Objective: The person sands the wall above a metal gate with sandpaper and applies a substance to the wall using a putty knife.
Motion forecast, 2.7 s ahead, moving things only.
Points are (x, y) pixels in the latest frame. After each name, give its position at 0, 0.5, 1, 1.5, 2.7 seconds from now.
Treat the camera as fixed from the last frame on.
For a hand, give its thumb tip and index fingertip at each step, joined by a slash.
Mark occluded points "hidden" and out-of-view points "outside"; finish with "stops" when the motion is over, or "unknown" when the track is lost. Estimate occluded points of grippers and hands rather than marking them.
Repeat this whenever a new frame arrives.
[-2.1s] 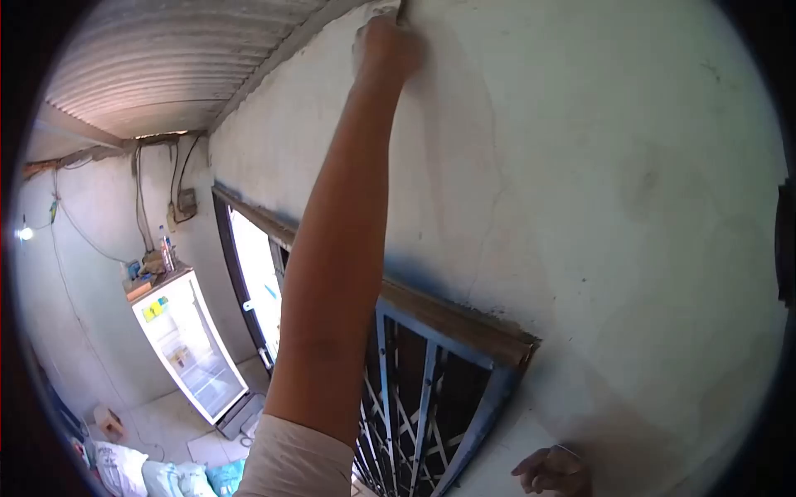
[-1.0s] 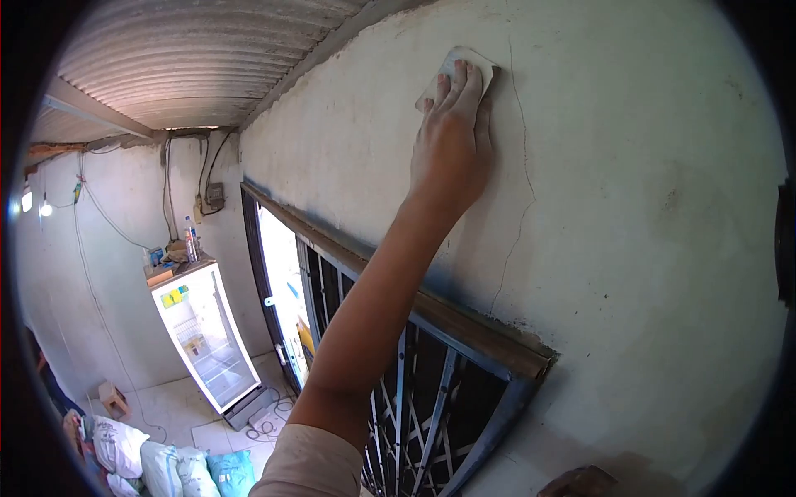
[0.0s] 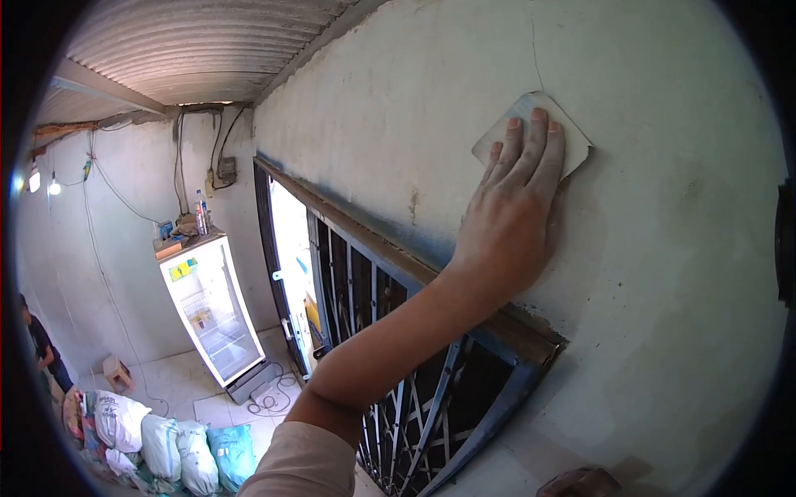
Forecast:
sandpaper sheet: (532, 137) (457, 20) (476, 171) (422, 56) (500, 128)
putty knife: (599, 481) (597, 482) (581, 491) (584, 490) (565, 491)
left hand: (554, 174)/(547, 121) (470, 15)/(453, 0) (491, 208)/(489, 161) (429, 62)/(419, 56) (518, 167)/(523, 119)
right hand: outside/(565, 470) outside/(558, 474) outside/(543, 489) outside/(567, 481) outside/(534, 480)

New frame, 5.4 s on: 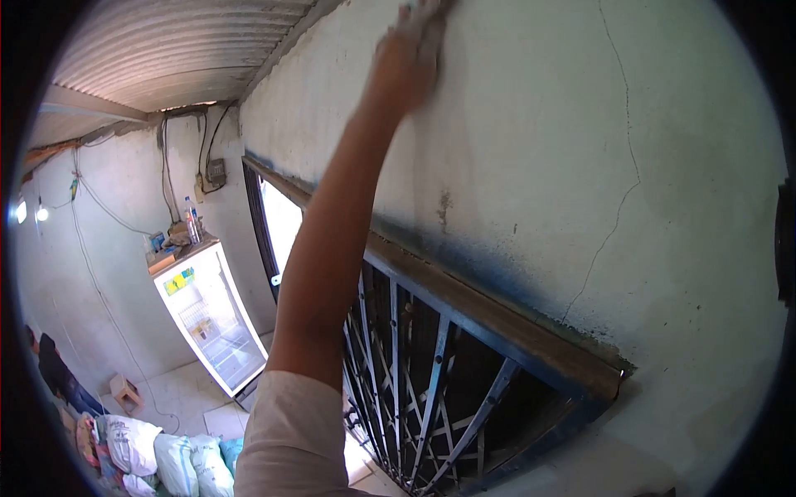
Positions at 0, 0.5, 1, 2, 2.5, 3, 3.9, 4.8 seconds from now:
sandpaper sheet: hidden hidden outside (405, 333) outside outside hidden (468, 43)
putty knife: hidden hidden outside outside (463, 463) (381, 465) (396, 393) (409, 381)

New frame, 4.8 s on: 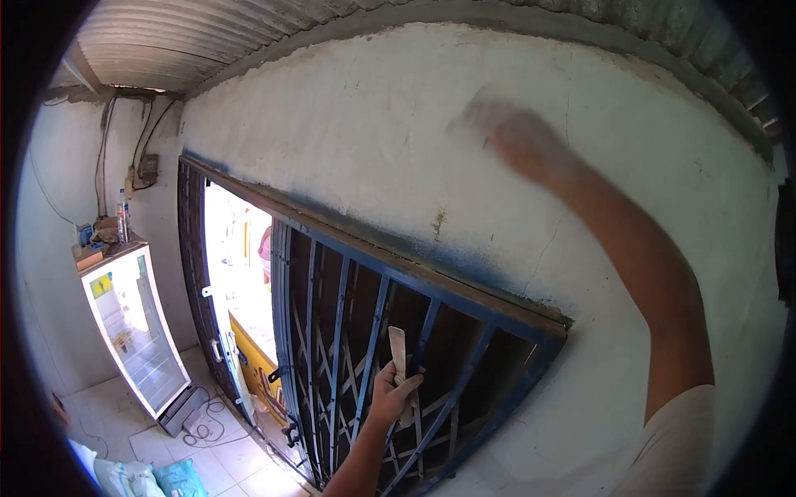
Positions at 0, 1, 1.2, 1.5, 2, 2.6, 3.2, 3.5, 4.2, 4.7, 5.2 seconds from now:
sandpaper sheet: (480, 116) (504, 105) (482, 120) (514, 63) (497, 70) (500, 59) (555, 57) (568, 59) (584, 56) (564, 106) (558, 70)
putty knife: (399, 363) (398, 357) (397, 356) (396, 356) (396, 356) (407, 379) (409, 379) (411, 384) (394, 362) stops
right hand: (490, 127)/(471, 117) (516, 117)/(497, 102) (496, 137)/(480, 120) (522, 72)/(513, 61) (472, 80)/(467, 78) (488, 77)/(479, 71) (562, 67)/(551, 61) (589, 63)/(586, 62) (606, 96)/(595, 72) (583, 119)/(575, 111) (566, 83)/(557, 60)

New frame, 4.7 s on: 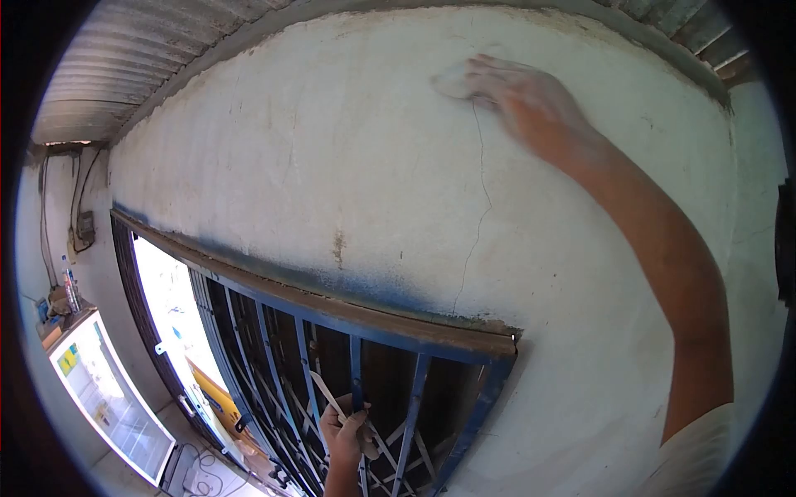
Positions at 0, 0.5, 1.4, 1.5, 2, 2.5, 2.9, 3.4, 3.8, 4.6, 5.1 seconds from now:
sandpaper sheet: (465, 80) (457, 42) (576, 111) (579, 115) (611, 140) (613, 150) (602, 131) (586, 107) (499, 52) (464, 40) (638, 54)
right hand: (492, 90)/(481, 82) (469, 54)/(456, 31) (566, 115)/(558, 87) (566, 115)/(557, 88) (595, 123)/(580, 96) (593, 124)/(582, 96) (594, 121)/(590, 103) (595, 118)/(583, 95) (513, 68)/(502, 45) (481, 58)/(470, 34) (635, 64)/(643, 57)

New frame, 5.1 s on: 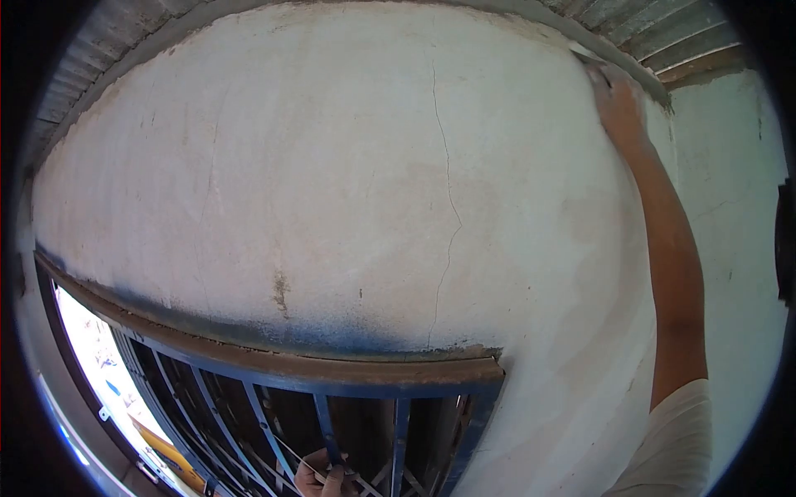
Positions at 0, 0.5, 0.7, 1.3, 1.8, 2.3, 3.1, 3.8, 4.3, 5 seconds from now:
sandpaper sheet: (595, 63) (458, 13) (336, 31) (625, 86) (495, 26) (537, 56) (336, 91) (595, 59) (484, 34) (521, 27)
putty knife: (307, 467) (317, 475) (314, 473) (322, 475) (318, 474) (319, 474) (312, 465) (317, 468) (317, 475) (323, 474)
left hand: (335, 464)/(331, 451) (335, 462)/(332, 451) (337, 464)/(332, 453) (339, 466)/(332, 452) (342, 466)/(334, 452) (339, 468)/(330, 456) (341, 468)/(337, 457) (346, 464)/(334, 452) (346, 471)/(335, 455) (350, 471)/(342, 459)
right hand: (593, 72)/(598, 66) (453, 31)/(458, 36) (313, 52)/(320, 60) (620, 100)/(628, 84) (488, 45)/(496, 32) (550, 77)/(539, 63) (343, 110)/(342, 85) (584, 73)/(588, 71) (488, 57)/(476, 43) (501, 48)/(511, 27)

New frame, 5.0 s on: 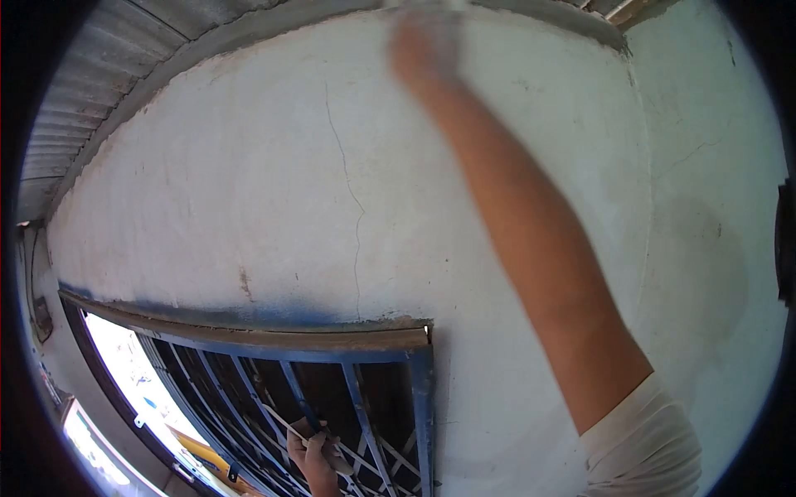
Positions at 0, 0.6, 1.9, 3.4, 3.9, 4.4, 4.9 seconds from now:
sandpaper sheet: (423, 9) (605, 37) (461, 2) (580, 28) (535, 20) (480, 2) (285, 48)
right hand: (406, 36)/(415, 12) (595, 50)/(602, 39) (450, 38)/(461, 14) (566, 46)/(570, 35) (530, 43)/(534, 30) (463, 16)/(463, 17) (274, 72)/(276, 73)

